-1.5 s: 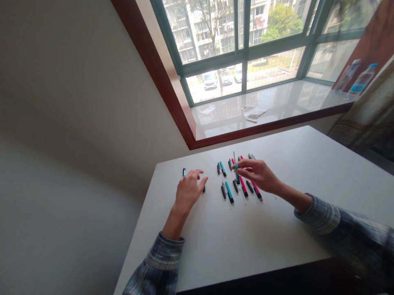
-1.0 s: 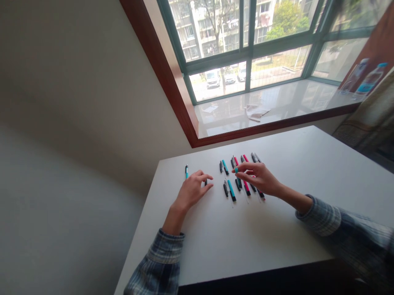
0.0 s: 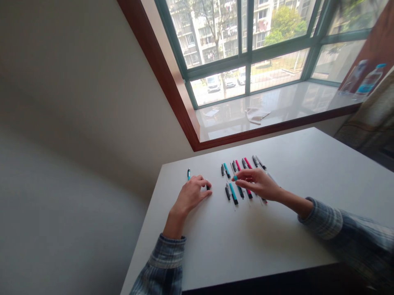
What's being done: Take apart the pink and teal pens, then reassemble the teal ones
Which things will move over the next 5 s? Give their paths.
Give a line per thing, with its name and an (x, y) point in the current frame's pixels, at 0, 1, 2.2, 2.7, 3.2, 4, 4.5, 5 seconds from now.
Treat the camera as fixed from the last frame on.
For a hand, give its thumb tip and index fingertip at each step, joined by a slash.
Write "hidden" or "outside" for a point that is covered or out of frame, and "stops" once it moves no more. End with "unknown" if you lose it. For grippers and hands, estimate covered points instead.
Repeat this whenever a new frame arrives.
teal pen barrel with refill: (236, 179) (234, 190) stops
black pen grip tip: (208, 188) (208, 188) (208, 188) (208, 188) (208, 188) (205, 179) (212, 174) (215, 175)
left hand: (211, 191)/(212, 190) (215, 176)/(212, 169) (220, 181)/(218, 167) (227, 185)/(224, 170) (215, 179)/(212, 169) (214, 180)/(212, 179) (212, 175)/(211, 173) (214, 177)/(213, 175)
right hand: (236, 183)/(233, 184) (234, 194)/(232, 195) (234, 197)/(234, 199) (233, 197)/(233, 198) (234, 194)/(232, 194) (233, 194)/(233, 195) (233, 196)/(233, 197) (233, 196)/(233, 198)

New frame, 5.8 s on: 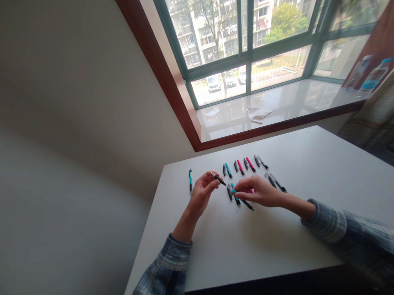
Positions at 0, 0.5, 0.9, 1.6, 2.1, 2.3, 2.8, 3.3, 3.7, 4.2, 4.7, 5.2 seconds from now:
teal pen barrel with refill: (234, 192) (234, 192) (234, 192) (235, 188) (234, 186) (235, 185) (229, 183) stops
black pen grip tip: (220, 180) (227, 185) (228, 186) (237, 176) (238, 175) (238, 177) (237, 177) stops
left hand: (221, 181)/(220, 179) (228, 187)/(228, 184) (230, 188)/(229, 185) (239, 195)/(235, 183) (237, 193)/(237, 188) (237, 192)/(238, 188) (231, 186)/(232, 184) (227, 184)/(228, 183) stops
right hand: (235, 197)/(235, 199) (235, 197)/(234, 198) (235, 197)/(234, 198) (236, 189)/(237, 190) (241, 175)/(234, 171) (240, 177)/(239, 180) (240, 176)/(239, 176) (240, 176)/(243, 180) (241, 178)/(241, 179) (241, 175)/(244, 179) (241, 177)/(242, 178) (241, 179)/(243, 180)

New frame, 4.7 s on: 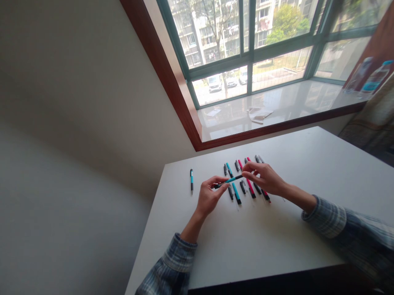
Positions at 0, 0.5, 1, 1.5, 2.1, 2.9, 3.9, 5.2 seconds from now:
teal pen barrel with refill: (230, 180) (230, 180) (230, 180) (230, 181) (226, 178) (216, 174) (196, 177) (193, 177)
black pen grip tip: (238, 177) (238, 178) (239, 178) (238, 180) (235, 181) hidden (199, 184) (193, 183)
left hand: (230, 183)/(231, 181) (230, 183)/(231, 180) (229, 183)/(231, 180) (228, 184)/(230, 181) (221, 176)/(209, 163) (227, 184)/(234, 183) (196, 182)/(203, 182) (195, 182)/(199, 180)
right hand: (242, 175)/(243, 176) (242, 177)/(243, 178) (242, 175)/(247, 181) (240, 176)/(251, 185) (238, 184)/(242, 191) (236, 191)/(241, 195) (236, 192)/(242, 199) (236, 194)/(242, 200)

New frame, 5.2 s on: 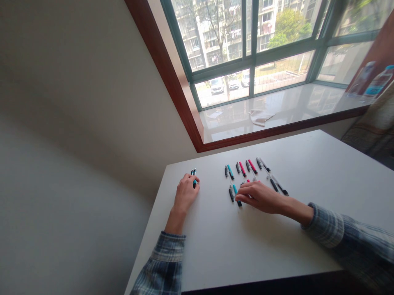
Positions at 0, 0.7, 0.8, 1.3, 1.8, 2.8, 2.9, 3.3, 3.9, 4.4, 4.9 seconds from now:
black pen top with clip: (231, 195) (231, 195) (231, 195) (231, 195) (231, 195) (231, 194) (230, 194) (224, 186) (231, 189) stops
small white pen plunger: hidden hidden (229, 184) (230, 185) (231, 186) (237, 181) (237, 182) (240, 183) (239, 187) stops
left hand: (196, 185)/(200, 183) (220, 183)/(221, 183) (226, 183)/(227, 182) (232, 186)/(232, 185) (230, 184)/(230, 187) (235, 203)/(232, 191) (234, 201)/(232, 191) (228, 189)/(230, 183) (236, 192)/(235, 189) stops
right hand: (237, 198)/(242, 204) (237, 190)/(241, 195) (238, 189)/(240, 193) (238, 190)/(241, 194) (238, 189)/(238, 187) (240, 184)/(237, 184) (240, 184)/(238, 184) (241, 185)/(240, 182) (241, 187)/(239, 185) (240, 189)/(238, 187) (239, 191)/(236, 187)

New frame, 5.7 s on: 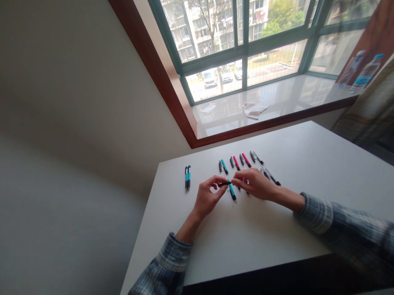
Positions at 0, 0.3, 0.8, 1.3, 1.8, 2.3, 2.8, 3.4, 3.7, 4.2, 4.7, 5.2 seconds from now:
black pen top with clip: (225, 184) (225, 184) (226, 186) (228, 186) (220, 178) (217, 181) (217, 183) (217, 183) (217, 182) hidden hidden hidden
teal pen barrel with black grip: (232, 191) (232, 191) (232, 191) (232, 191) (232, 191) (232, 191) (232, 191) (232, 191) (232, 191) (227, 189) (212, 177) (213, 178)
left hand: (229, 185)/(229, 183) (229, 185)/(229, 183) (230, 188)/(231, 187) (231, 189)/(231, 186) (222, 182)/(222, 173) (221, 184)/(223, 175) (223, 185)/(223, 179) (223, 184)/(224, 179) (222, 183)/(224, 178) (220, 179)/(227, 182) (210, 173)/(212, 177) (211, 173)/(213, 177)
right hand: (232, 182)/(235, 188) (232, 183)/(235, 187) (232, 183)/(244, 193) (233, 183)/(241, 192) (233, 183)/(238, 188) (235, 192)/(232, 191) (237, 202)/(224, 179) (239, 202)/(223, 179) (238, 201)/(224, 181) (232, 201)/(218, 177) (233, 189)/(227, 188) (234, 193)/(228, 197)

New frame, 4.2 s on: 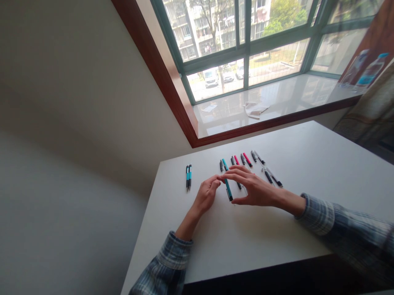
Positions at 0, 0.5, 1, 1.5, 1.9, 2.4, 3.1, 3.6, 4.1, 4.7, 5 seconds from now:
teal pen barrel with black grip: (228, 189) (213, 177) (214, 178) (214, 175) (214, 175) (213, 178) (224, 179) (224, 180) (213, 175) stops
left hand: (221, 179)/(227, 182) (211, 173)/(213, 176) (212, 173)/(214, 177) (212, 169)/(213, 175) (212, 169)/(211, 177) (213, 171)/(214, 178) (227, 182)/(226, 184) (229, 183)/(228, 182) (213, 170)/(217, 172) stops
right hand: (232, 201)/(219, 177) (233, 189)/(228, 188) (234, 194)/(229, 197) (228, 190)/(225, 193) (226, 195)/(226, 195) (227, 188)/(225, 190) (231, 175)/(230, 172) (230, 178)/(225, 177) (229, 184)/(227, 183) (230, 197)/(231, 198) (230, 198)/(230, 200)

